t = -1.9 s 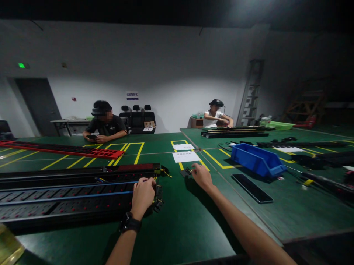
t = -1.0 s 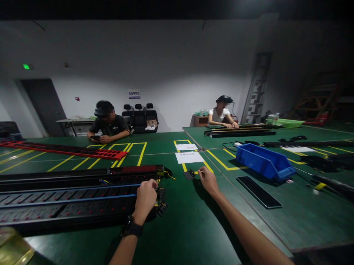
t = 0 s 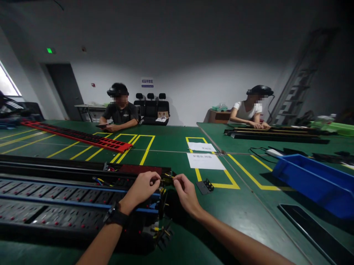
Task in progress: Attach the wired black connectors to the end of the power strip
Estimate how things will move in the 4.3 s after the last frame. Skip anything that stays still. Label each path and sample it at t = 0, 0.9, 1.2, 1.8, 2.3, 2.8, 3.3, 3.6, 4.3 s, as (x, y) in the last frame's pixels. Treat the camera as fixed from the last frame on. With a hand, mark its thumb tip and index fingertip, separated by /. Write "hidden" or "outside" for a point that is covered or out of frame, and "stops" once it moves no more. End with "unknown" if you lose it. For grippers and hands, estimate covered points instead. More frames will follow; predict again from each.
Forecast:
left hand: (158, 181)/(161, 182) (160, 184)/(161, 189) (161, 183)/(161, 189) (162, 182)/(160, 189) (162, 182)/(158, 189) (161, 187)/(161, 189) (165, 189)/(165, 188) (163, 188)/(165, 188) (164, 186)/(164, 189)
right hand: (174, 181)/(172, 184) (172, 189)/(166, 188) (172, 192)/(166, 188) (173, 192)/(166, 190) (173, 192)/(166, 189) (173, 195)/(166, 188) (174, 194)/(167, 189) (179, 185)/(172, 182) (211, 183)/(204, 180)

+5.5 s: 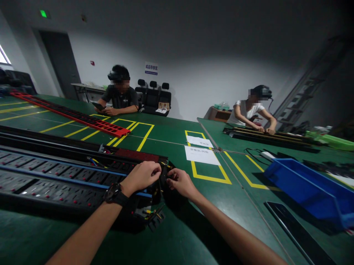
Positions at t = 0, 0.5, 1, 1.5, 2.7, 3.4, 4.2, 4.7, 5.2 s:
black terminal connector with plate: (165, 178) (164, 177) (163, 177) (163, 176) (161, 172) stops
black terminal connector with plate: (156, 220) (156, 220) (156, 220) (156, 220) (196, 207) (195, 206) stops
black terminal connector with plate: hidden hidden hidden hidden (157, 195) (157, 195) (157, 195) (157, 195) (163, 199)
right hand: (168, 181)/(167, 177) (163, 179)/(161, 172) (166, 183)/(161, 169) (168, 178)/(165, 177) (187, 203)/(179, 201) (162, 215)/(156, 219) (164, 201)/(164, 202) (190, 185)/(187, 189) (169, 201)/(173, 203)

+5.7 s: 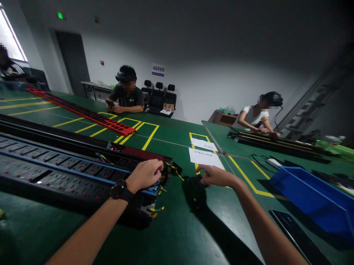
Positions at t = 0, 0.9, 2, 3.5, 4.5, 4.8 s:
black terminal connector with plate: (166, 170) (166, 170) (166, 170) (165, 172) (197, 167) (203, 170)
black terminal connector with plate: (199, 178) (201, 179) (195, 164) stops
right hand: (204, 182)/(196, 176) (204, 184)/(205, 185) (183, 171)/(187, 174) (189, 177)/(184, 170) (202, 163)/(199, 161) (209, 163)/(203, 162)

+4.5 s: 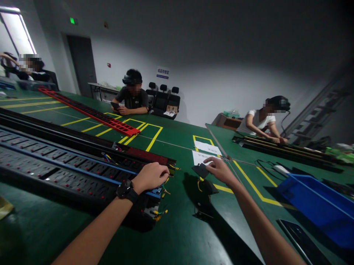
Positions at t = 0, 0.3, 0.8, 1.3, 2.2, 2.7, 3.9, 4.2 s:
black terminal connector with plate: (201, 171) (208, 174) (208, 183) stops
short yellow-green wire: hidden hidden hidden hidden (207, 193) (205, 206) (197, 216) (202, 208)
left hand: (166, 174)/(168, 176) (166, 173)/(167, 176) (161, 170)/(163, 171) (184, 184)/(185, 185) (165, 178)/(165, 179) (161, 186)/(162, 186) (191, 196)/(188, 195) (193, 192)/(188, 190)
right hand: (206, 167)/(203, 164) (213, 167)/(207, 166) (210, 171)/(207, 170) unknown

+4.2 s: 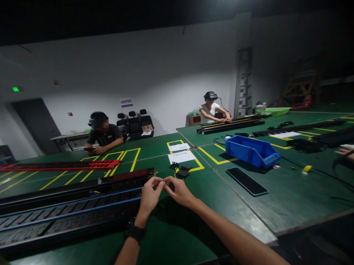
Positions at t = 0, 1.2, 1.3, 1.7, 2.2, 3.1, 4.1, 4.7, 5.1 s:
short yellow-green wire: (165, 185) (194, 174) (193, 173) (198, 183) stops
left hand: (164, 182)/(163, 183) (144, 234)/(149, 235) (144, 236)/(149, 235) (143, 236)/(149, 237) (142, 237)/(148, 240) (154, 212)/(156, 216) (144, 201)/(143, 209) (146, 202)/(146, 209) (151, 210)/(150, 211)
right hand: (164, 186)/(162, 185) (201, 175)/(198, 174) (199, 173)/(196, 171) (184, 182)/(182, 179) (186, 179)/(184, 178) (154, 213)/(156, 207) (160, 209)/(153, 207) stops

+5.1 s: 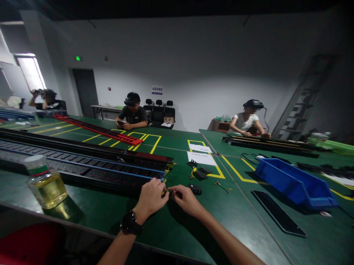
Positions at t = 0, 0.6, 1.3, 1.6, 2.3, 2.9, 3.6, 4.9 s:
black terminal connector with plate: (196, 190) (196, 190) (196, 190) (196, 190) (196, 190) (193, 190) (180, 190) (168, 191)

